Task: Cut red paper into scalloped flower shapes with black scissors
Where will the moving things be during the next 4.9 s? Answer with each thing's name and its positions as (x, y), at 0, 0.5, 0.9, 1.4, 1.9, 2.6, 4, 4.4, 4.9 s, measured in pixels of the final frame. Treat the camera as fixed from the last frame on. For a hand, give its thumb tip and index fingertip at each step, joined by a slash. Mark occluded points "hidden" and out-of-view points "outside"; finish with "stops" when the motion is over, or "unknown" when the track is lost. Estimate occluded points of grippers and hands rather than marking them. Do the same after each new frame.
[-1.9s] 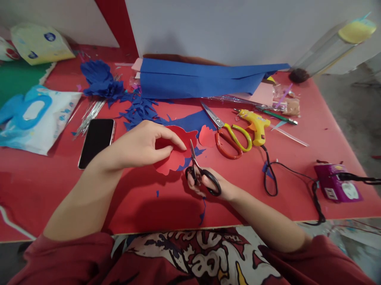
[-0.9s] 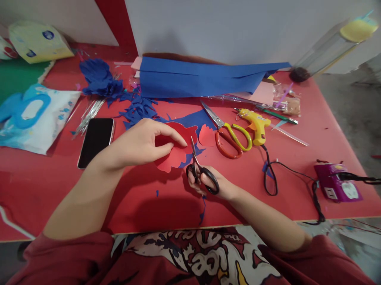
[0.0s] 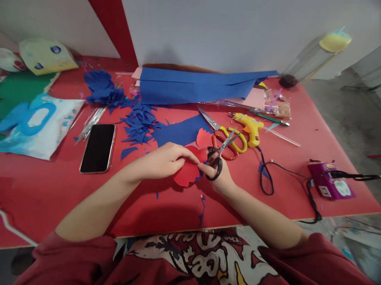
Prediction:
black-handled scissors: (218, 153) (222, 152) (218, 155) (216, 152) (199, 161) (194, 171) stops
large red scalloped paper with blue backing: (189, 167) (187, 165) (185, 169) (182, 166) (170, 151) (171, 161) (171, 163) stops
left hand: (180, 159)/(198, 164) (177, 152)/(187, 158) (192, 162)/(192, 153) (187, 151)/(183, 159) (170, 132)/(170, 139) (174, 141)/(175, 149) (175, 144)/(173, 153) (176, 143)/(176, 151) (176, 145)/(180, 146)
right hand: (196, 164)/(204, 160) (198, 160)/(205, 158) (193, 166)/(201, 163) (194, 162)/(201, 165) (194, 173)/(187, 170) (195, 182)/(183, 182) (195, 184)/(183, 185) (196, 183)/(186, 188) (197, 181)/(188, 189)

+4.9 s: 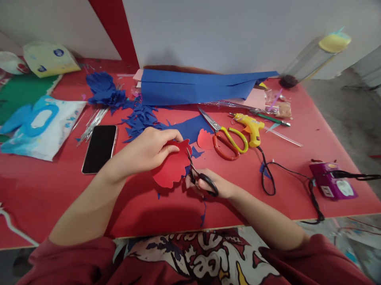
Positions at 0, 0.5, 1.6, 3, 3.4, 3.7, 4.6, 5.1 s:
black-handled scissors: (194, 170) (193, 172) (197, 169) (199, 169) (197, 170) (197, 170) (199, 168) (219, 153)
large red scalloped paper with blue backing: (171, 165) (168, 168) (172, 163) (174, 165) (173, 169) (173, 168) (176, 161) (187, 163)
left hand: (177, 145)/(181, 147) (176, 148)/(179, 149) (176, 141)/(179, 139) (174, 143)/(185, 155) (178, 147)/(186, 160) (177, 147)/(185, 160) (176, 141)/(185, 150) (187, 145)/(195, 152)
right hand: (198, 181)/(190, 189) (197, 184)/(190, 191) (205, 180)/(192, 191) (208, 181)/(192, 193) (208, 182)/(191, 194) (207, 181)/(192, 194) (207, 175)/(189, 188) (205, 162)/(199, 161)

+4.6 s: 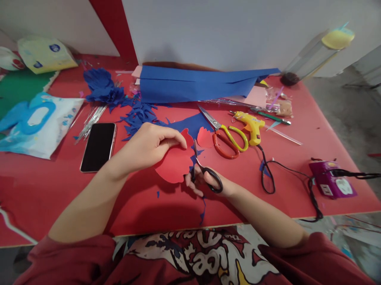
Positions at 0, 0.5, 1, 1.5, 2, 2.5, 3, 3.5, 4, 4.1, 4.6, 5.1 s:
black-handled scissors: (199, 166) (219, 151) (222, 150) (223, 151) (211, 154) (203, 164) (205, 168) (204, 169) (204, 170) (204, 171) stops
large red scalloped paper with blue backing: (176, 160) (187, 161) (194, 160) (193, 161) (188, 156) (180, 150) (181, 158) (182, 157) (181, 161) (180, 162) (178, 165) (178, 168)
left hand: (175, 139)/(185, 149) (187, 144)/(195, 151) (192, 146)/(196, 132) (200, 150)/(193, 156) (192, 141)/(189, 145) (184, 137)/(182, 138) (189, 143)/(188, 145) (189, 144)/(186, 146) (188, 146)/(177, 145) (188, 146)/(177, 146) (188, 150)/(177, 146) (187, 152)/(179, 148)
right hand: (206, 174)/(189, 186) (204, 160)/(199, 159) (200, 158)/(206, 164) (201, 160)/(207, 164) (203, 159)/(200, 170) (206, 175)/(191, 180) (206, 177)/(196, 181) (205, 179)/(194, 181) (205, 182)/(193, 183) (207, 184)/(193, 186) (206, 184)/(192, 187) (205, 185)/(195, 189)

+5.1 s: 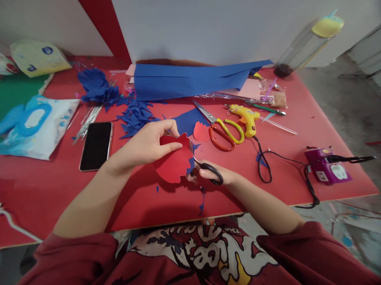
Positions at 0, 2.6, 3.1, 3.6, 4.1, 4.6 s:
black-handled scissors: (197, 163) (211, 164) stops
large red scalloped paper with blue backing: (174, 160) (191, 154) (195, 156) (195, 156) (189, 157) (191, 156)
left hand: (182, 144)/(173, 141) (194, 137)/(177, 138) (195, 138)/(180, 140) (195, 139)/(181, 140) (189, 141)/(182, 142) (188, 141)/(181, 141)
right hand: (200, 174)/(192, 180) (206, 163)/(195, 180) (196, 174)/(182, 175) (199, 177)/(178, 172) (192, 176)/(181, 177) (200, 171)/(180, 171)

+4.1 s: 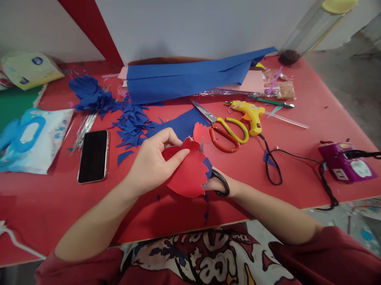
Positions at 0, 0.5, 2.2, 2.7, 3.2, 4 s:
black-handled scissors: (214, 174) (215, 175) hidden hidden hidden (219, 181)
large red scalloped paper with blue backing: (187, 168) (190, 166) (203, 170) (203, 170) (200, 166) (195, 167)
left hand: (187, 149)/(178, 152) (185, 149)/(177, 151) (197, 152)/(180, 158) (196, 152)/(181, 157) (197, 150)/(192, 147) (196, 150)/(192, 147)
right hand: (191, 190)/(180, 189) (200, 186)/(178, 182) unknown

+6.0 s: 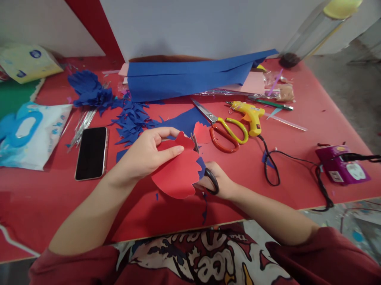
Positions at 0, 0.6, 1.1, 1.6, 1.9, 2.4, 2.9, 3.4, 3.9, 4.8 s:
black-handled scissors: (204, 169) (205, 156) (212, 152) (219, 145) (221, 141) (216, 142) (226, 135) (211, 145) (216, 143) (213, 146)
large red scalloped paper with blue backing: (177, 168) (178, 171) (186, 170) (190, 161) (191, 158) (189, 161) (187, 159) (185, 156) (186, 153) (185, 151)
left hand: (187, 147)/(185, 143) (187, 152)/(188, 147) (188, 154)/(193, 151) (186, 145)/(183, 146) (194, 158)/(191, 162) (197, 166)/(186, 180) (192, 161)/(178, 177) (191, 157)/(184, 177) (194, 168)/(190, 177) (197, 160)/(194, 153)
right hand: (186, 184)/(205, 187) (197, 160)/(196, 177) (192, 164)/(196, 166) (199, 156)/(202, 155) (200, 153)/(204, 153) (199, 154)/(202, 154) (206, 144)/(207, 148) (193, 158)/(198, 160) (195, 154)/(210, 162) (196, 154)/(210, 162)

